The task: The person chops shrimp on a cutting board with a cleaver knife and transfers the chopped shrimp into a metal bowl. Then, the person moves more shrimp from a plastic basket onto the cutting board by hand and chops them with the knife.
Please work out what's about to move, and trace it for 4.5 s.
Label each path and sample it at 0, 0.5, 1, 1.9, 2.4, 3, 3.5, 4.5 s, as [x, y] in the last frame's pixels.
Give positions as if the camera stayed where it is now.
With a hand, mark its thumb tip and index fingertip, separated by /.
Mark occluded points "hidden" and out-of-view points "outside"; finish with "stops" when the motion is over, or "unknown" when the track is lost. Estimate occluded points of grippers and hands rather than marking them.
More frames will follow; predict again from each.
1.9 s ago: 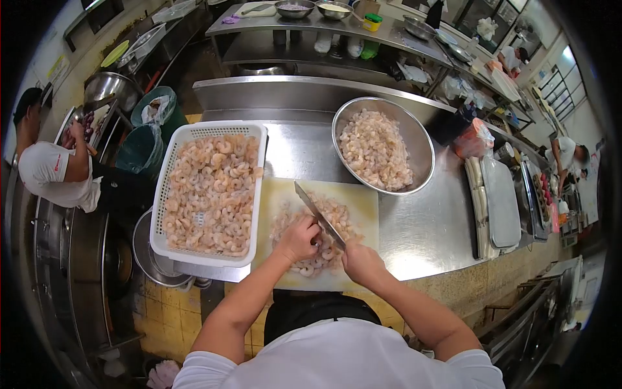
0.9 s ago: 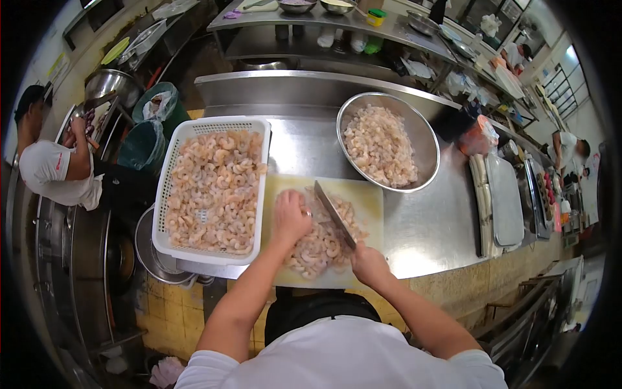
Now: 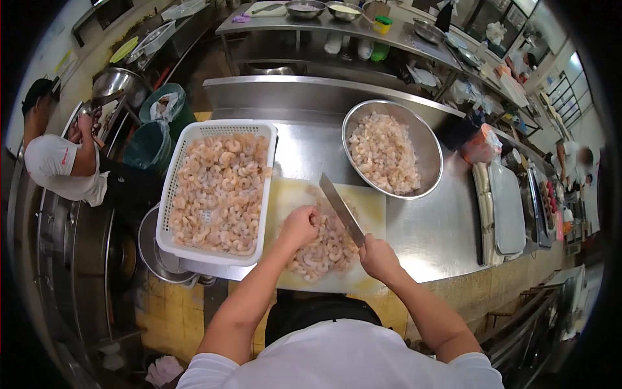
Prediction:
steel cleaver knife: [343, 212] [323, 212] [323, 219] [325, 217] [325, 221] [334, 215] [348, 204] [333, 215]
left hand: [313, 223]/[315, 220] [311, 227]/[311, 222] [314, 230]/[316, 228] [316, 233]/[317, 230] [317, 241]/[319, 239] [308, 225]/[303, 217] [309, 227]/[307, 222] [308, 228]/[308, 228]
right hand: [363, 245]/[370, 246] [347, 248]/[352, 246] [347, 256]/[352, 254] [349, 252]/[353, 249] [349, 257]/[354, 256] [354, 248]/[360, 247] [365, 242]/[371, 242] [354, 247]/[358, 243]

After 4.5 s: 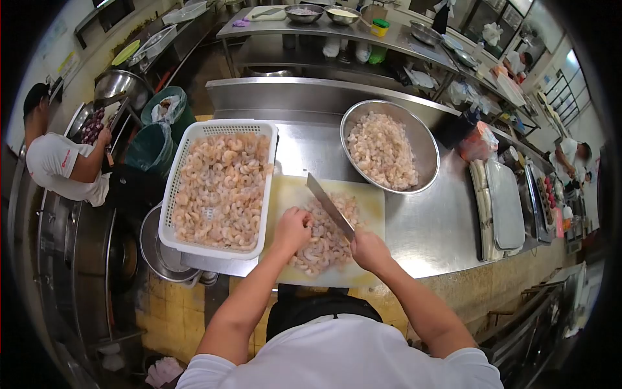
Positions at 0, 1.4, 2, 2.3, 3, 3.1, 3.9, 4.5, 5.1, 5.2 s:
steel cleaver knife: [332, 209] [326, 225] [318, 219] [315, 221] [325, 220] [322, 213] [317, 218] [336, 219] [336, 217] [327, 217]
left hand: [309, 223]/[308, 222] [313, 234]/[314, 227] [312, 239]/[313, 229] [310, 236]/[311, 230] [322, 264]/[321, 254] [321, 265]/[323, 255] [316, 263]/[317, 255] [317, 260]/[317, 251] [320, 256]/[317, 249] [319, 255]/[317, 248]
right hand: [353, 240]/[357, 237] [354, 263]/[358, 262] [341, 255]/[347, 253] [338, 257]/[343, 255] [345, 256]/[350, 255] [345, 249]/[350, 249] [337, 256]/[341, 256] [355, 253]/[361, 252] [354, 255]/[358, 256] [347, 250]/[353, 252]

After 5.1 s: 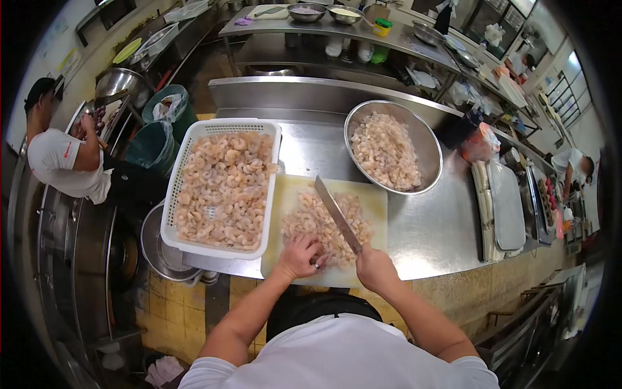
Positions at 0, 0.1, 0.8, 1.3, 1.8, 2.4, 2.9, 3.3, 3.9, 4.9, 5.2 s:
steel cleaver knife: [339, 217] [330, 217] [326, 225] [317, 219] [323, 234] [321, 231] [320, 230] [342, 224] [323, 218] [338, 222] [340, 223]
left hand: [324, 256]/[321, 249] [323, 255]/[320, 248] [314, 252]/[313, 245] [314, 250]/[314, 241] [309, 233]/[307, 225] [310, 233]/[307, 231] [308, 237]/[305, 233] [299, 205]/[296, 197] [311, 234]/[313, 226] [308, 240]/[302, 228] [306, 236]/[298, 220]
right hand: [357, 255]/[361, 256] [351, 251]/[356, 253] [345, 264]/[351, 261] [338, 256]/[343, 257] [349, 272]/[352, 271] [347, 268]/[348, 264] [342, 266]/[346, 264] [357, 261]/[363, 263] [344, 253]/[349, 253] [354, 260]/[363, 263] [355, 261]/[364, 263]

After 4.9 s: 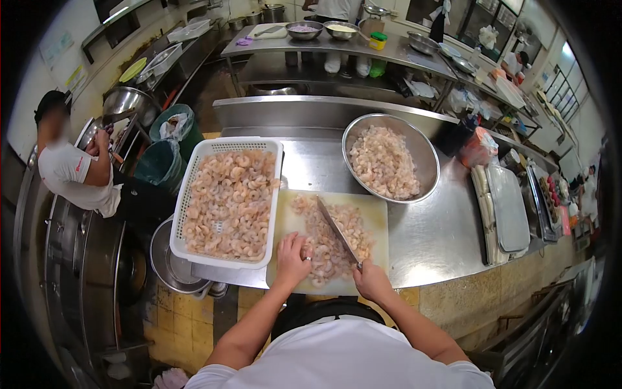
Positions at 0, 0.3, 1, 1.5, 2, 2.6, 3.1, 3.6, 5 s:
steel cleaver knife: [338, 231] [341, 233] [355, 237] [353, 221] [330, 221] [360, 233] [354, 232] [353, 230] [330, 236]
left hand: [310, 250]/[305, 239] [309, 246]/[300, 232] [313, 222]/[314, 216] [313, 243]/[311, 232] [309, 251]/[297, 236] [333, 290]/[332, 283] [341, 279]/[342, 275] [339, 277]/[339, 270] [314, 252]/[302, 238]
right hand: [355, 268]/[364, 271] [356, 269]/[365, 271] [368, 272]/[376, 275] [368, 263]/[376, 266] [346, 266]/[354, 269] [370, 279]/[377, 283] [363, 271]/[371, 275] [361, 274]/[369, 278] [343, 270]/[351, 275]

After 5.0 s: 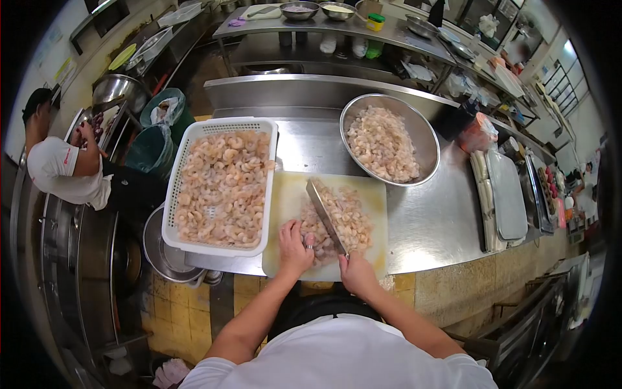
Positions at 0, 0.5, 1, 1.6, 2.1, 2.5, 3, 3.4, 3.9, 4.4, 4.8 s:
steel cleaver knife: [328, 220] [322, 212] [320, 208] [318, 199] [314, 206] [314, 200] [317, 213] [332, 211] [342, 219] [338, 210] [336, 211]
left hand: [311, 237]/[299, 223] [312, 235]/[302, 224] [312, 236]/[304, 226] [310, 237]/[302, 226] [309, 237]/[300, 226] [309, 237]/[301, 226] [307, 238]/[300, 229] [304, 222]/[297, 211] [308, 226]/[300, 214] [319, 239]/[307, 220] [313, 248]/[304, 228]
right hand: [342, 256]/[350, 261] [336, 250]/[345, 256] [335, 247]/[344, 252] [332, 247]/[342, 253] [329, 247]/[339, 250] [327, 245]/[338, 251] [330, 253]/[340, 258] [345, 250]/[354, 255] [358, 262]/[366, 267] [354, 255]/[363, 259] [347, 256]/[354, 261]

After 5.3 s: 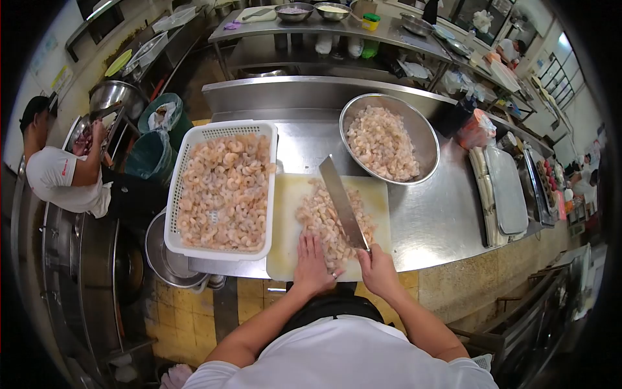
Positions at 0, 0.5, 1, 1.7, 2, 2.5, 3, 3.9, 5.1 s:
steel cleaver knife: [344, 206] [337, 221] [340, 214] [324, 210] [320, 220] [337, 212] [342, 224] [329, 227] [320, 222]
left hand: [342, 270]/[313, 236] [332, 262]/[309, 236] [326, 269]/[315, 254] [321, 269]/[317, 260] [321, 265]/[313, 260] [323, 263]/[315, 256] [325, 261]/[319, 258] [321, 261]/[319, 257] [320, 260]/[310, 262]
right hand: [359, 251]/[366, 258] [349, 260]/[357, 264] [352, 255]/[360, 261] [337, 249]/[346, 254] [333, 258]/[342, 262] [351, 254]/[358, 259] [356, 268]/[363, 274] [341, 268]/[350, 271] [335, 259]/[344, 262]

